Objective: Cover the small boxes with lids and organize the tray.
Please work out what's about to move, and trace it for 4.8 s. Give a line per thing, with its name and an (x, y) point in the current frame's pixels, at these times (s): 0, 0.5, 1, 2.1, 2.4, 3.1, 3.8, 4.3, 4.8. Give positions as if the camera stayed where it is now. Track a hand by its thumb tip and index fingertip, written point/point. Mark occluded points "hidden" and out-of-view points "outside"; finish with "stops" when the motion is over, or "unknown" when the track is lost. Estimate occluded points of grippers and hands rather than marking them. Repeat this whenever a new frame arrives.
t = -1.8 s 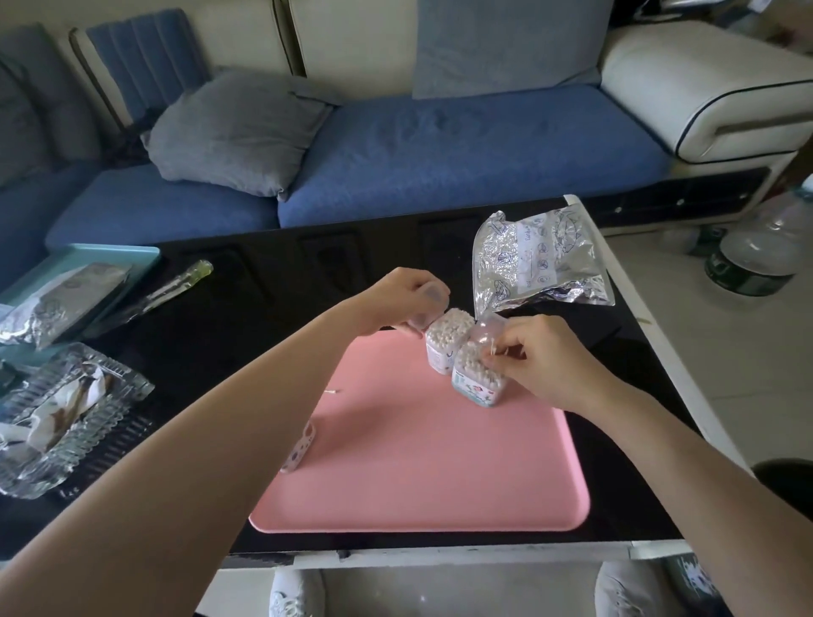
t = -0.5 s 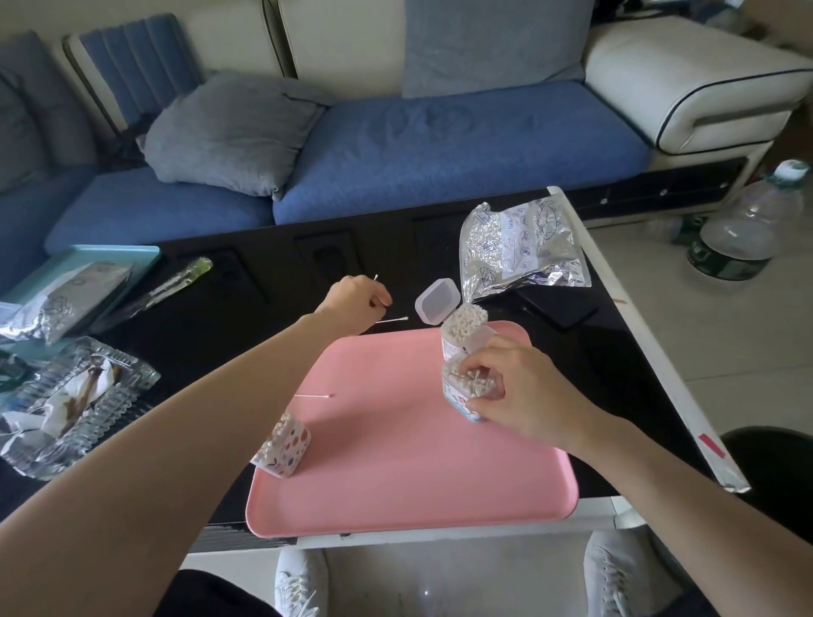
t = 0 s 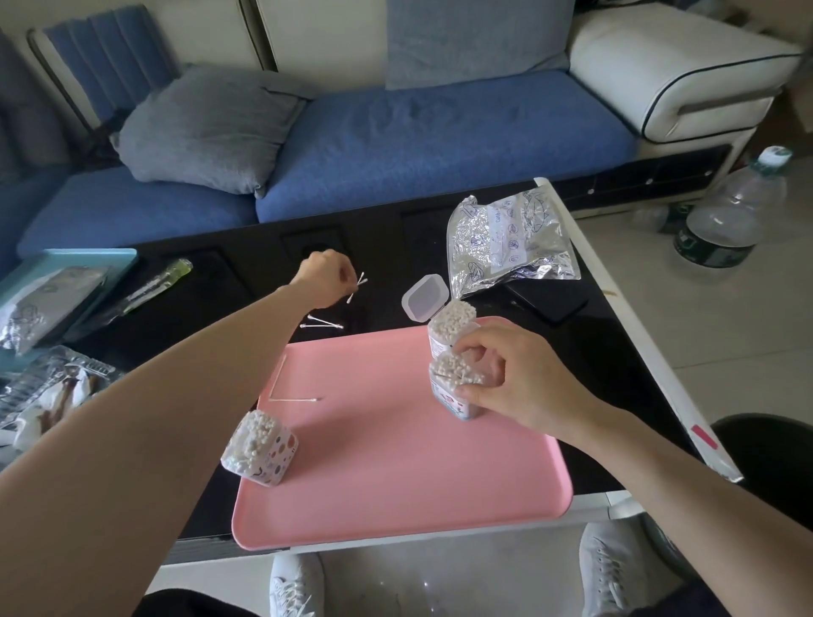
cotton swab box with teal-edged label: (456, 385) (456, 383) (433, 407) (411, 406) (410, 409) (414, 403) (414, 415) (411, 416) (397, 412)
small bunch of cotton swabs: (356, 288) (365, 283) (330, 324) (408, 362) (411, 372) hidden hidden hidden hidden
left hand: (352, 286)/(351, 283) (346, 286)/(346, 294) (317, 331)/(316, 325) (412, 382)/(416, 378) (412, 387)/(417, 382) (387, 391)/(406, 364) (414, 391)/(415, 387) (399, 389)/(400, 388) (299, 351)/(308, 333)
right hand: (455, 390)/(453, 350) (453, 405)/(461, 328) (437, 420)/(433, 337) (410, 416)/(404, 331) (402, 407)/(403, 329) (408, 377)/(408, 328) (401, 369)/(403, 333) (396, 384)/(400, 334) (385, 384)/(388, 336)

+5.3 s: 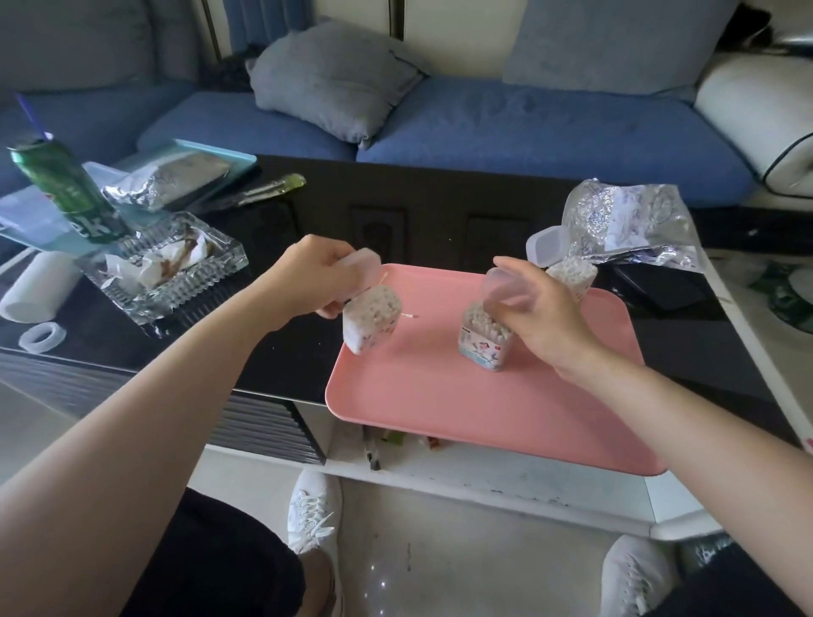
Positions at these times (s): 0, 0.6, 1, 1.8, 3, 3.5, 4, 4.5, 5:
cotton swab box with teal-edged label: (486, 337) (485, 334) (482, 340) (478, 341) (515, 354) (514, 351) (517, 347) (518, 334) (522, 335)
cotton swab box with colorful pattern: (371, 318) (450, 285) stops
pair of cotton swabs: (408, 315) (408, 315) (393, 312) (428, 312) hidden hidden hidden hidden hidden
left hand: (366, 264)/(358, 287) (425, 264)/(429, 262) (392, 322)/(397, 292) (417, 316)/(409, 324) (531, 328)/(533, 328) (511, 306)/(494, 292) (513, 328)/(519, 311) (499, 317)/(520, 299) (513, 308)/(526, 303)
right hand: (484, 305)/(491, 261) (486, 305)/(493, 260) (477, 309)/(490, 264) (479, 356)/(501, 263) (517, 364)/(540, 268) (529, 329)/(526, 316) (521, 333)/(508, 321) (537, 320)/(513, 314) (549, 295)/(512, 309)

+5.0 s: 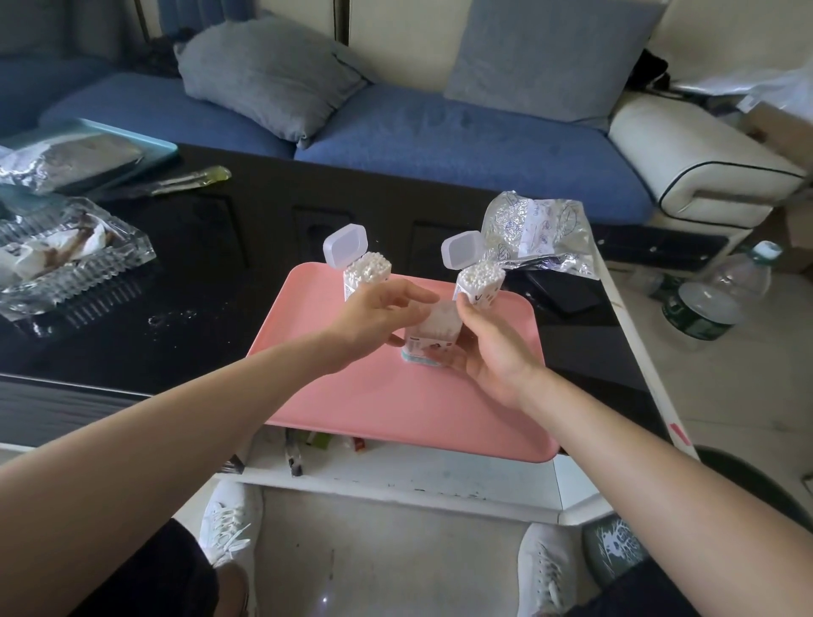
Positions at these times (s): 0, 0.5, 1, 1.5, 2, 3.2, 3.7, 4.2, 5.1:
cotton swab box with teal-edged label: (432, 333) (429, 334) (445, 320) (439, 317) (429, 307) hidden hidden hidden (338, 294)
cotton swab box with colorful dots: (479, 285) (479, 285) (479, 285) (479, 285) (479, 285) (443, 310) (441, 312) (410, 288) (385, 277)
cotton swab box with colorful pattern: (366, 276) (366, 276) (366, 289) (373, 283) (352, 278) (324, 269) stops
left hand: (423, 307)/(435, 302) (424, 313)/(438, 297) (371, 250)/(328, 197) (370, 287)/(392, 257) (357, 287)/(363, 258) (427, 317)/(433, 273) (422, 318)/(423, 294) (422, 296)/(401, 265) (484, 295)/(482, 269)
right hand: (456, 295)/(426, 308) (448, 308)/(430, 300) (432, 330)/(443, 295) (434, 323)/(443, 281) (433, 317)/(437, 285) (444, 318)/(454, 283) (450, 319)/(458, 298) (469, 312)/(456, 271) (570, 263)/(571, 245)

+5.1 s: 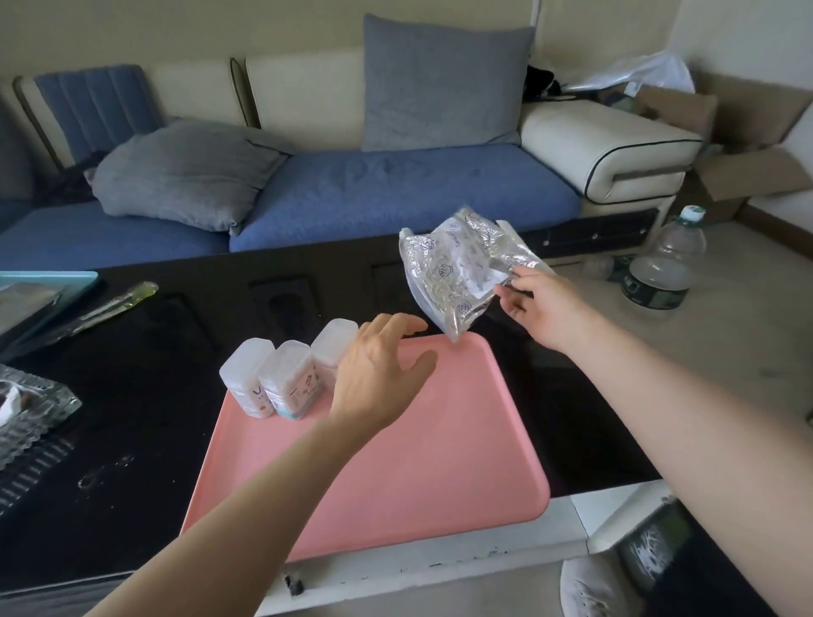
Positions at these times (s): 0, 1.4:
silver foil bag: (464, 268) outside
left hand: (430, 351)/(422, 324) (761, 446)/(747, 424)
right hand: (511, 288)/(507, 269) outside

